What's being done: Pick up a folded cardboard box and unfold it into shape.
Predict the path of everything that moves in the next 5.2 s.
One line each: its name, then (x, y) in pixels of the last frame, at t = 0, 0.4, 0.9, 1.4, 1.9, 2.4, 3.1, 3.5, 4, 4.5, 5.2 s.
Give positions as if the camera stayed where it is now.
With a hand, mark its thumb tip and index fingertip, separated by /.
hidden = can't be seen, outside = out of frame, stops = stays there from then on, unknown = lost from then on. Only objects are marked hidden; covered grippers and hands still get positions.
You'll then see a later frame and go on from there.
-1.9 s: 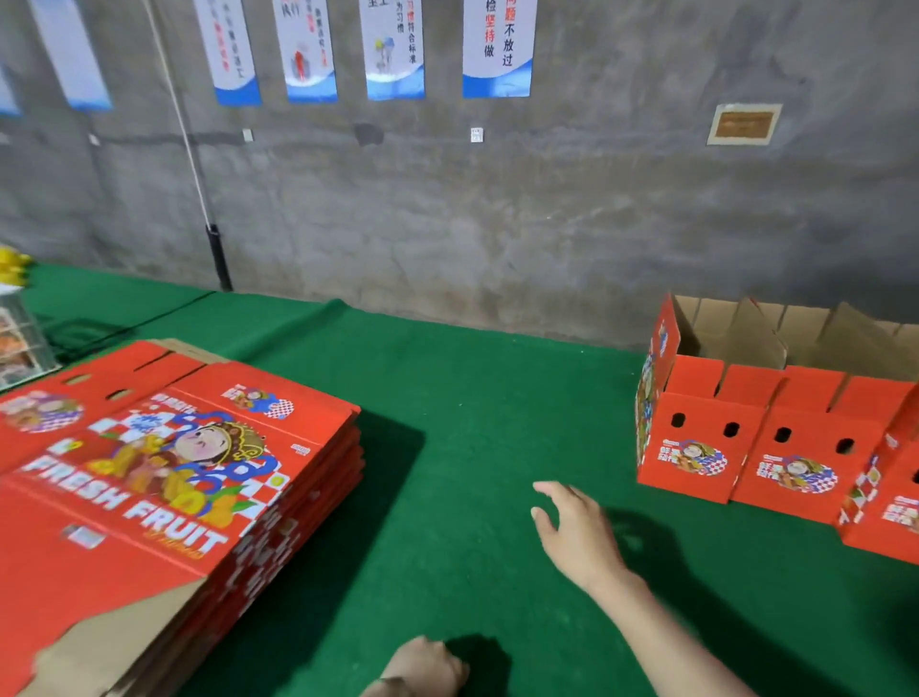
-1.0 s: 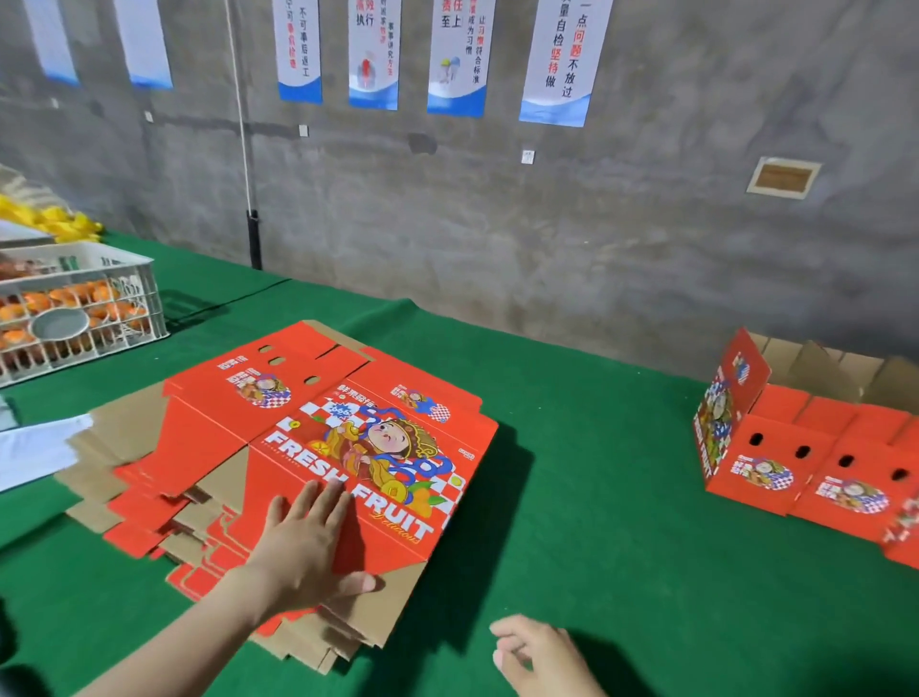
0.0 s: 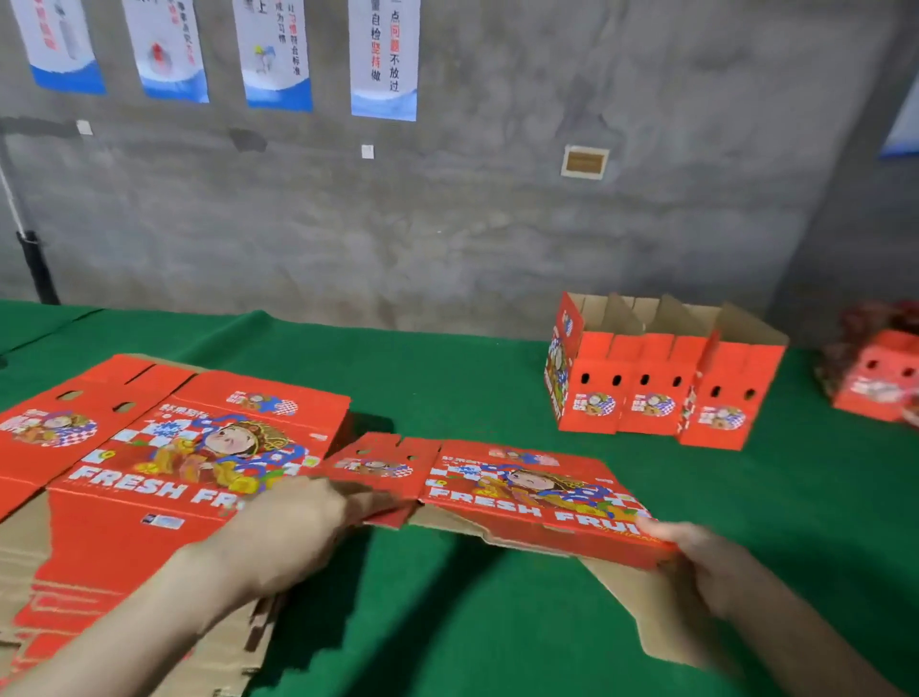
red fresh fruit cardboard box: (495, 496) (540, 495) (560, 500) (566, 517) (548, 523) (549, 528) (554, 534) (554, 531) (549, 535) (546, 543) (541, 551)
left hand: (348, 522)/(421, 487) (466, 442)/(457, 445) (507, 404)/(479, 426) (378, 360)/(389, 394) (440, 444)/(430, 424) (428, 446)/(438, 380) (490, 436)/(487, 449) (469, 451)/(490, 403) (479, 447)/(492, 409) (499, 448)/(481, 411) (513, 464)/(485, 419)
right hand: (634, 526)/(625, 549) (706, 486)/(693, 465) (638, 434)/(641, 429) (687, 436)/(703, 474) (647, 461)/(660, 415) (642, 493)/(644, 511) (555, 480)/(558, 398) (748, 416)/(740, 398) (641, 468)/(638, 469) (626, 440)/(623, 423) (600, 471)/(600, 423)

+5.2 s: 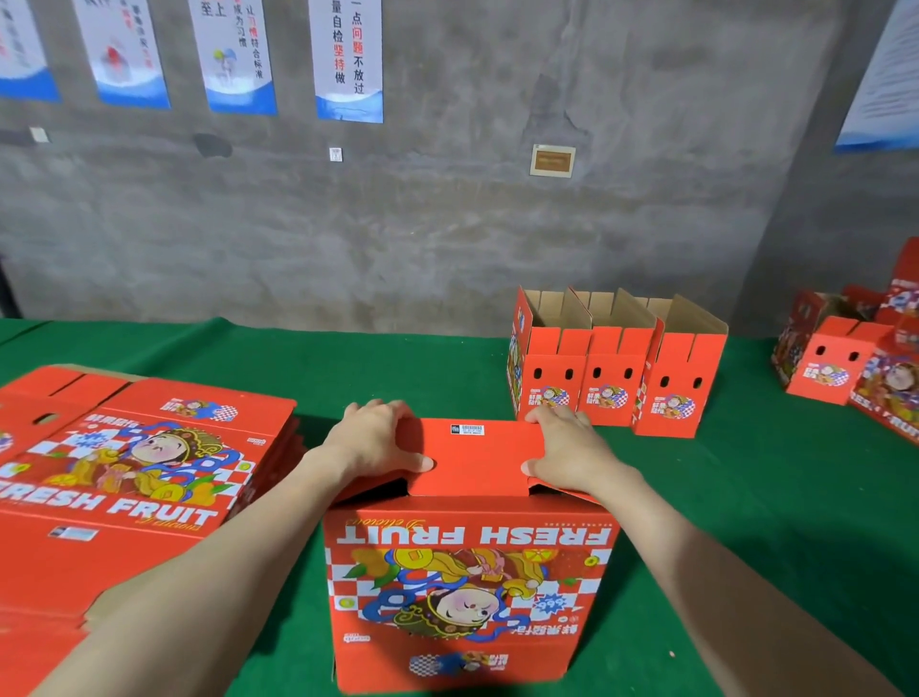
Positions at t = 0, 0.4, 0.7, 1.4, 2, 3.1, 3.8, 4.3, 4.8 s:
red fresh fruit cardboard box: (467, 546) (467, 550) (458, 555) (455, 476) (468, 508) (475, 441) (498, 357) (516, 345) (497, 348)
left hand: (433, 460)/(410, 416) (378, 410)/(362, 394) (353, 422)/(339, 471) (302, 445)/(323, 440) (428, 445)/(425, 434) (399, 561)/(395, 484) (384, 577)/(390, 535) (379, 577)/(388, 535) (362, 568)/(361, 525)
right hand: (521, 463)/(525, 416) (567, 414)/(559, 405) (555, 520)/(551, 544) (552, 475)/(581, 465) (502, 580)/(502, 564) (480, 589)/(439, 511) (500, 440)/(481, 397) (507, 411)/(498, 372) (389, 577)/(382, 567)

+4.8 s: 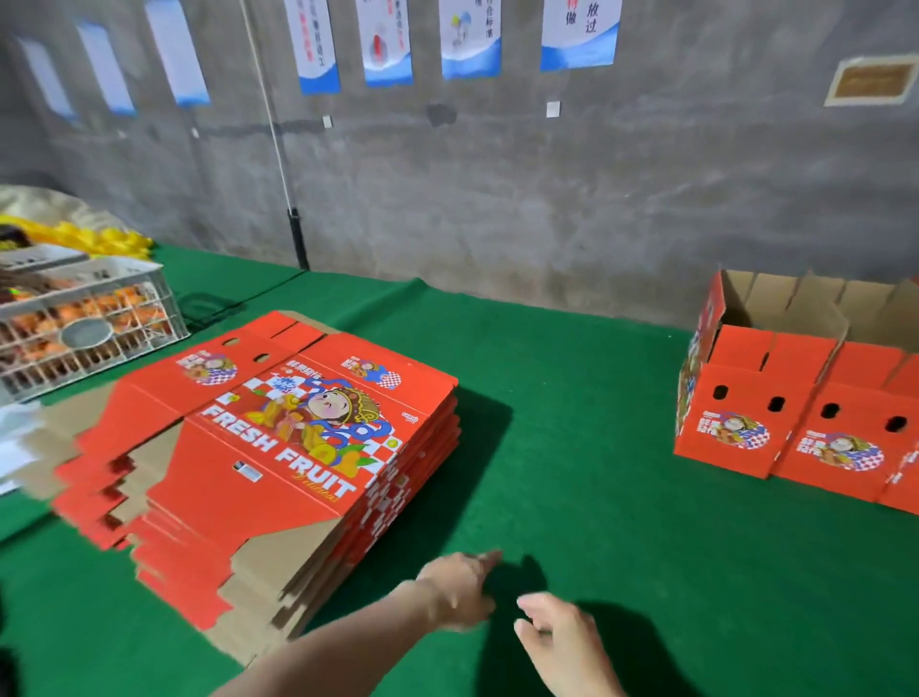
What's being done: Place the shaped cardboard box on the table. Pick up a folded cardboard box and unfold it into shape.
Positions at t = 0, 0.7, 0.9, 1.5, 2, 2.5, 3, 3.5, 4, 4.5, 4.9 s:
red fresh fruit cardboard box: (258, 420) (312, 490) (315, 502) (521, 625) (712, 655) (683, 639) (602, 649) (638, 678) (613, 646) (694, 662) (648, 678)
left hand: (487, 602)/(498, 545) (333, 672)/(338, 557) (357, 646)/(348, 621) (322, 518)/(353, 482) (400, 481)/(383, 415) (441, 436)/(422, 422) (425, 465)/(434, 453) (430, 487)/(451, 457) (455, 483)/(475, 479) (522, 432)/(496, 497) (495, 444)/(509, 419)
right hand: (515, 631)/(510, 611) (408, 659)/(394, 557) (413, 649)/(389, 563) outside outside outside outside (788, 587)/(825, 640) outside/(912, 607) outside outside

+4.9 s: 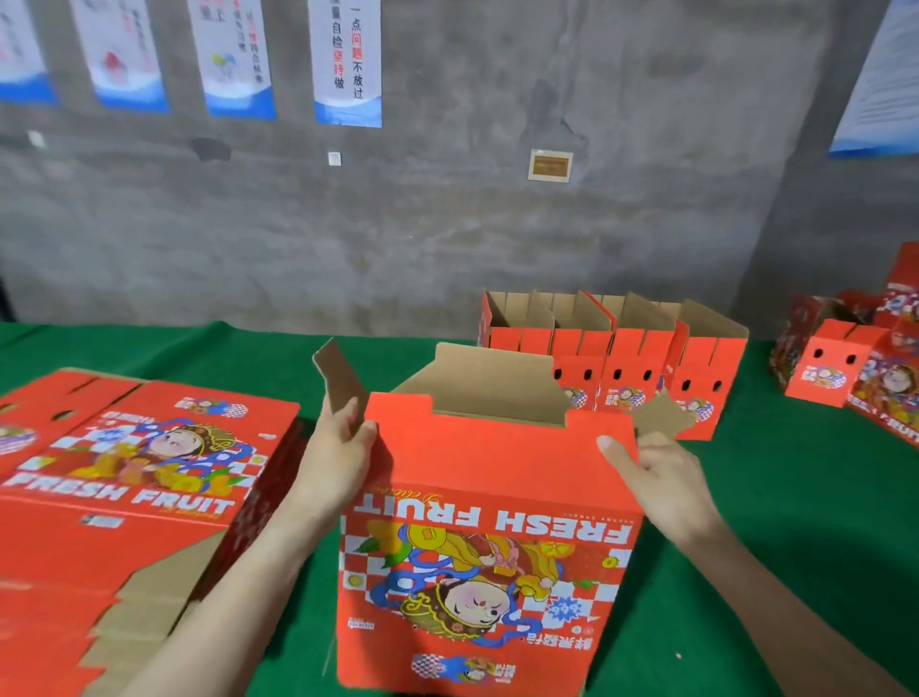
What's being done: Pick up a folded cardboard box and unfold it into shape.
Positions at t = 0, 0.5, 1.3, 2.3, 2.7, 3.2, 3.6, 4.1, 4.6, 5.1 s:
red fresh fruit cardboard box: (485, 532) (483, 537) (484, 542) (485, 535) (485, 546) (483, 548) (484, 546) (482, 548) (471, 536) (471, 471)
left hand: (367, 417)/(371, 401) (386, 473)/(368, 400) (409, 472)/(415, 400) (414, 456)/(433, 396) (409, 417)/(405, 434) (439, 460)/(408, 409) (440, 471)/(408, 424) (387, 430)/(362, 412) (351, 436)/(345, 468) (303, 437)/(331, 439)
right hand: (604, 438)/(647, 493) (574, 479)/(600, 429) (598, 472)/(526, 405) (573, 444)/(561, 453) (578, 410)/(561, 412) (539, 457)/(542, 414) (536, 464)/(543, 417) (568, 417)/(569, 406) (575, 495)/(568, 528) (577, 453)/(582, 458)

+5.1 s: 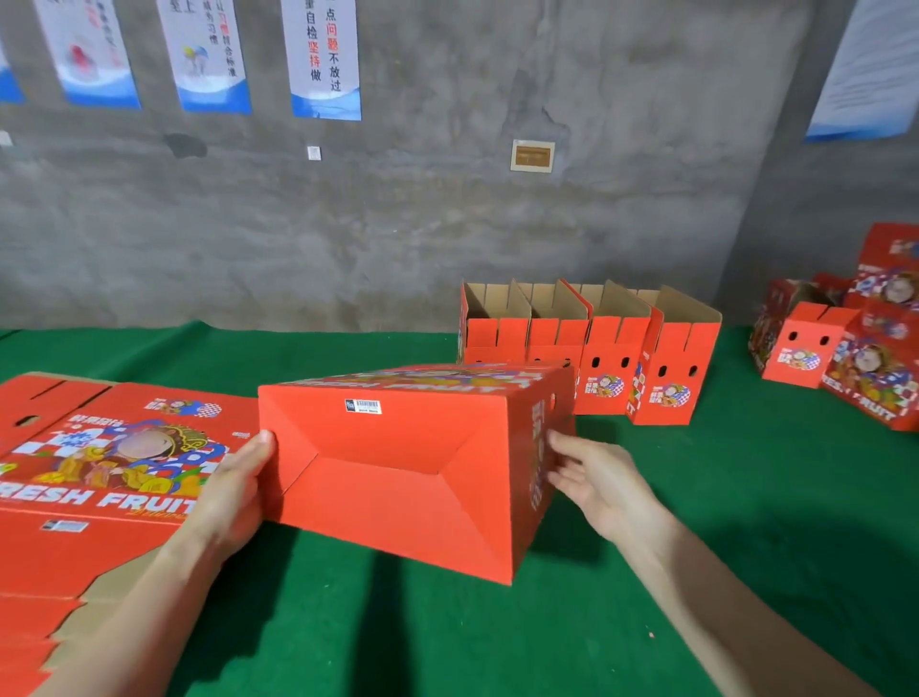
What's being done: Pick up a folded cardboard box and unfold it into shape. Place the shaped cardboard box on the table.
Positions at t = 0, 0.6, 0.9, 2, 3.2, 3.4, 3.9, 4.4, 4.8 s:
red fresh fruit cardboard box: (424, 460) (444, 441) (451, 460) (373, 417) (438, 332) (435, 330) (427, 330) stops
red fresh fruit cardboard box: (101, 467) (101, 467) (101, 467) (101, 467) (101, 467) (101, 467) (60, 467) (153, 517) (362, 483)
left hand: (269, 434)/(298, 434) (300, 426)/(322, 425) (422, 469)/(407, 418) (192, 511)/(175, 486) (212, 498)/(178, 445) (210, 497)/(177, 445) (161, 496)/(162, 483) (214, 579)/(237, 537) (132, 519)/(151, 492)
right hand: (541, 439)/(547, 444) (522, 455)/(537, 454) (460, 514)/(493, 496) (414, 542)/(380, 477) (440, 396)/(431, 359) (406, 392)/(417, 365) (215, 543)/(208, 490) (313, 543)/(308, 556) (488, 515)/(482, 531)

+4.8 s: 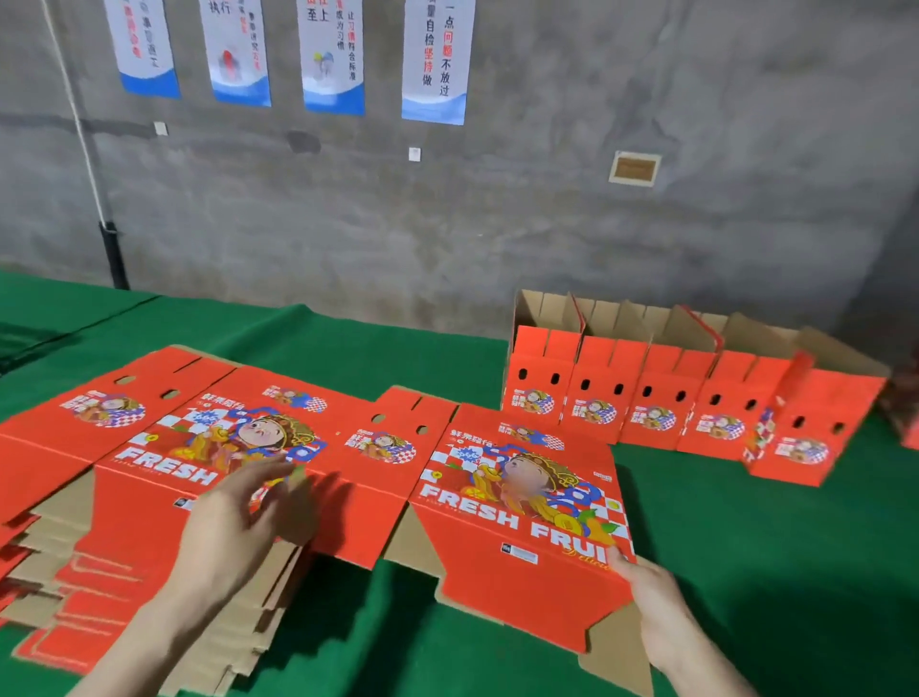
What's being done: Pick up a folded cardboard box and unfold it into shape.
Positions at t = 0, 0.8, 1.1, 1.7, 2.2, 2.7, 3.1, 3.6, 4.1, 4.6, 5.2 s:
red fresh fruit cardboard box: (474, 496) (578, 548) (584, 523) (598, 527) (604, 503) (602, 515) (588, 524) (573, 538) (582, 542) (571, 552) (572, 564)
left hand: (280, 496)/(297, 473) (473, 505)/(495, 504) (481, 458)/(468, 469) (512, 442)/(495, 454) (450, 362)/(439, 378) (412, 347)/(411, 355) (471, 427)/(418, 338) (454, 474)/(445, 401) (497, 484)/(521, 404) (508, 483)/(522, 398) (511, 460)/(497, 440)
right hand: (602, 554)/(592, 569) (827, 542)/(734, 544) (742, 587)/(723, 558) (628, 585)/(641, 553) (658, 613)/(663, 582) (734, 497)/(753, 536) (696, 474)/(717, 527) (671, 503)/(693, 467) (703, 510)/(621, 426) (671, 511)/(634, 427) (681, 472)/(664, 484)

